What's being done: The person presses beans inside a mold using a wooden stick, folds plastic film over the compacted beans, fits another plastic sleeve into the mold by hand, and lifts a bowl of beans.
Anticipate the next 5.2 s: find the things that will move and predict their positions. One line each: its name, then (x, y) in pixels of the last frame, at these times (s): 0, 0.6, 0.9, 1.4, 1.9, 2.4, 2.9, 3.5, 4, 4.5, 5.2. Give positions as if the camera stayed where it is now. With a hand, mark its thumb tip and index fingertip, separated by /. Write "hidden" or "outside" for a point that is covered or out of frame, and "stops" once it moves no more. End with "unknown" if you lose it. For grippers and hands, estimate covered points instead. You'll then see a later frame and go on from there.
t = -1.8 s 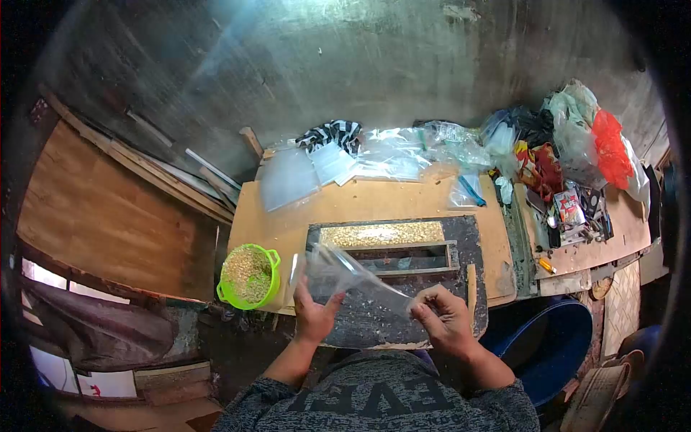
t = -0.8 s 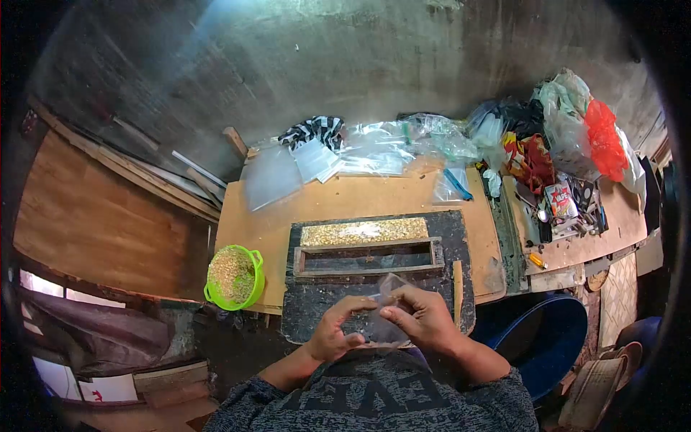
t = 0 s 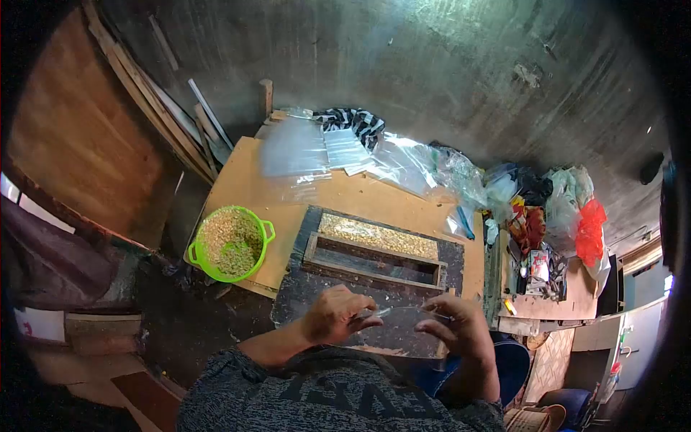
clear plastic sheet: (399, 320) (390, 241) (392, 265) (366, 288) (354, 281) (367, 293) (356, 304) (351, 299) (354, 274) (333, 291) (368, 241)
left hand: (375, 315)/(371, 306) (319, 230)/(318, 224) (344, 258)/(340, 253) (330, 278)/(329, 273) (321, 254)/(318, 252) (334, 265)/(329, 263) (352, 292)/(351, 287) (342, 278)/(340, 280) (328, 227)/(326, 229) (340, 268)/(339, 267) (289, 203)/(285, 203)
right hand: (418, 327)/(426, 309) (471, 263)/(475, 257) (405, 285)/(427, 257) (382, 293)/(383, 285) (381, 302)/(388, 291) (403, 294)/(408, 280) (368, 296)/(371, 275) (371, 308)/(367, 300) (354, 324)/(354, 305) (335, 290)/(354, 250) (449, 248)/(448, 237)

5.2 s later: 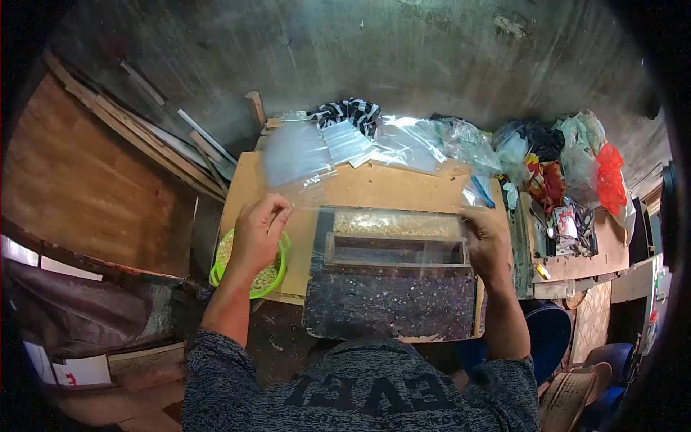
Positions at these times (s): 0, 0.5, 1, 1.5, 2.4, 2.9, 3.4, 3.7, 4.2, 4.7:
clear plastic sheet: (378, 235) (395, 255) (398, 264) (397, 264) (403, 259) (403, 256) (406, 253) (407, 254) (402, 256) (396, 255)
left hand: (289, 214)/(286, 214) (332, 267)/(331, 263) (334, 285)/(333, 281) (336, 288)/(334, 284) (352, 283)/(345, 257) (351, 284)/(344, 258) (349, 285)/(344, 257) (350, 286)/(344, 256) (350, 293)/(341, 263) (358, 299)/(353, 271)
right hand: (466, 225)/(463, 214) (466, 282)/(462, 268) (458, 295)/(452, 279) (460, 289)/(456, 275) (474, 270)/(477, 269) (470, 258)/(471, 258) (461, 273)/(464, 266) (463, 273)/(466, 268) (449, 289)/(465, 277) (430, 276)/(429, 262)

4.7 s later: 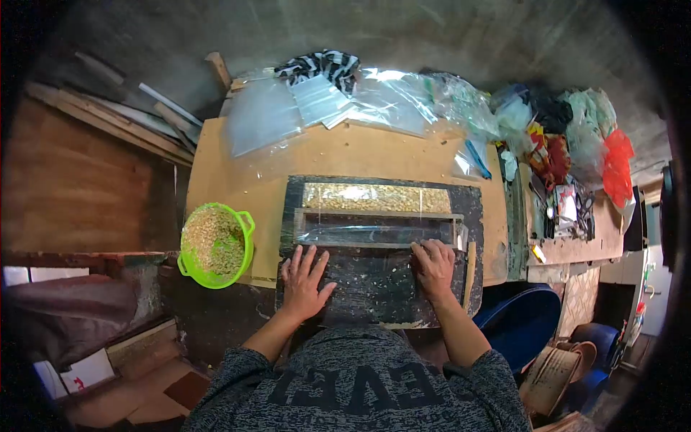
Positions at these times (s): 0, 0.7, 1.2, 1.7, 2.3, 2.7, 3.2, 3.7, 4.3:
clear plastic sheet: (376, 234) (364, 245) (374, 286) (373, 281) (375, 229) (373, 225) (378, 225) (372, 232) (362, 231)
left hand: (333, 285)/(326, 254) (339, 279)/(333, 245) (326, 271)/(323, 268) (324, 263)/(317, 261) (315, 204)/(312, 199) (308, 191)/(304, 179) (327, 259)/(323, 228) (337, 262)/(324, 232) (329, 273)/(313, 242)
right hand: (415, 259)/(415, 244) (410, 274)/(412, 269) (417, 305)/(426, 262) (428, 278)/(426, 262) (437, 213)/(441, 207) (438, 223)/(446, 202) (439, 231)/(450, 211) (406, 259)/(417, 234) (353, 256)/(360, 235)

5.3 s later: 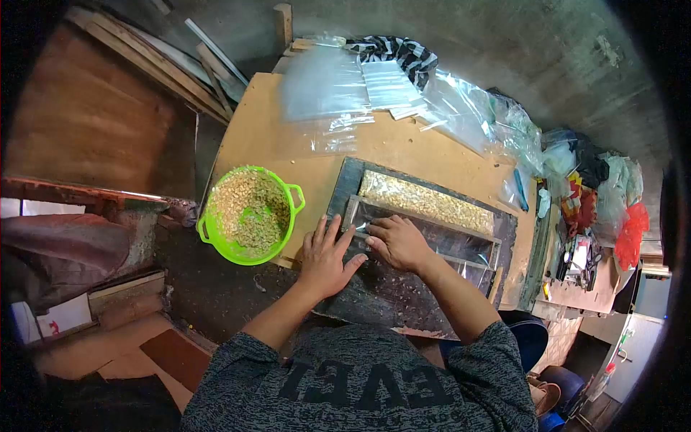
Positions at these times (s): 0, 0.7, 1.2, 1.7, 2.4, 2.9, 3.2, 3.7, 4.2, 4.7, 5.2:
clear plastic sheet: (423, 240) (436, 241) (424, 237) (428, 236) (440, 239) (430, 233) (437, 236) stops
left hand: (363, 257)/(350, 226) (365, 257)/(360, 227) (400, 248)/(388, 230) (393, 245)/(379, 222) (415, 251)/(417, 235) (457, 265)/(458, 249) (469, 269)/(472, 252) (469, 270)/(473, 253) (464, 267)/(471, 252) (468, 270)/(472, 252) (472, 272)/(474, 253)
right hand: (368, 242)/(369, 228) (388, 240)/(386, 227) (445, 253)/(450, 243) (457, 253)/(464, 243) (454, 278)/(464, 260) (458, 300)/(470, 282) (476, 305)/(489, 290) (495, 261)/(502, 254) (483, 276)/(486, 268) (500, 270)/(508, 262) (503, 281)/(511, 274)

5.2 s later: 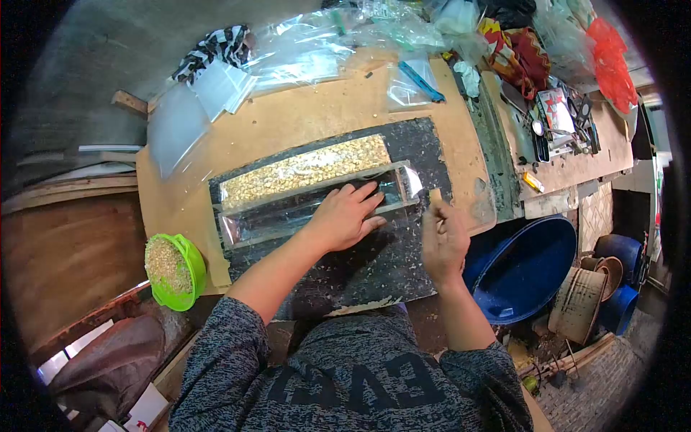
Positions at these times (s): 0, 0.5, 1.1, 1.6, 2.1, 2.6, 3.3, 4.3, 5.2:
clear plastic sheet: (311, 210) (311, 210) (297, 215) (299, 215) (303, 211) (303, 211) (312, 207) (311, 209) (284, 220)
wooden stick: (436, 198) (436, 198) (436, 198) (436, 198) (436, 198) (436, 198) (444, 229) (408, 196) (381, 205)
left hand: (379, 222)/(377, 196) (291, 241)/(288, 220) (266, 247)/(257, 229) (266, 247)/(255, 226) (260, 242)/(239, 212) (259, 241)/(228, 212) (264, 245)/(229, 212) (260, 245)/(227, 213) (242, 277)/(216, 252)
right hand: (427, 215)/(433, 202) (335, 224)/(343, 207) (318, 229)/(325, 212) (322, 226)/(326, 208) (357, 212)/(364, 177) (358, 214)/(387, 167) (438, 261)/(454, 244) (402, 219)/(409, 210) (240, 257)/(240, 233)

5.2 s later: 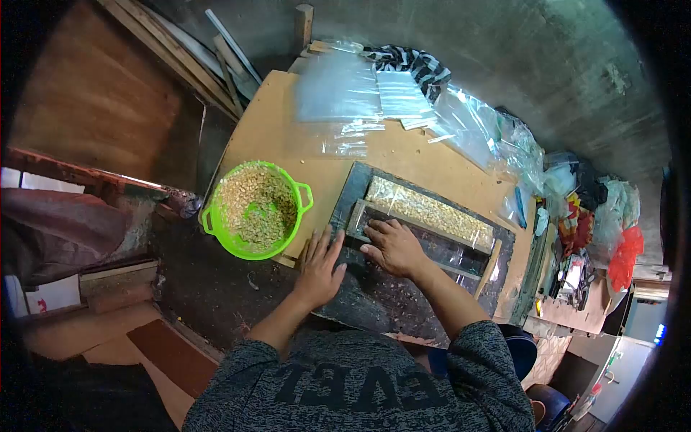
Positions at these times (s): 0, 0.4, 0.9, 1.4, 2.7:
clear plastic sheet: (428, 246) (428, 243) (432, 246) (415, 245) (444, 249)
green plastic bowl of beans: (257, 211) (257, 211) (257, 211) (257, 211) (395, 294)
left hand: (345, 266)/(339, 229) (343, 253)/(348, 218) (340, 257)/(339, 221) (260, 265)/(249, 257) (341, 281)/(349, 265)
right hand: (363, 249)/(367, 228) (360, 246)/(364, 225) (371, 247)/(379, 232) (412, 265)/(412, 253) (429, 326)/(452, 270)

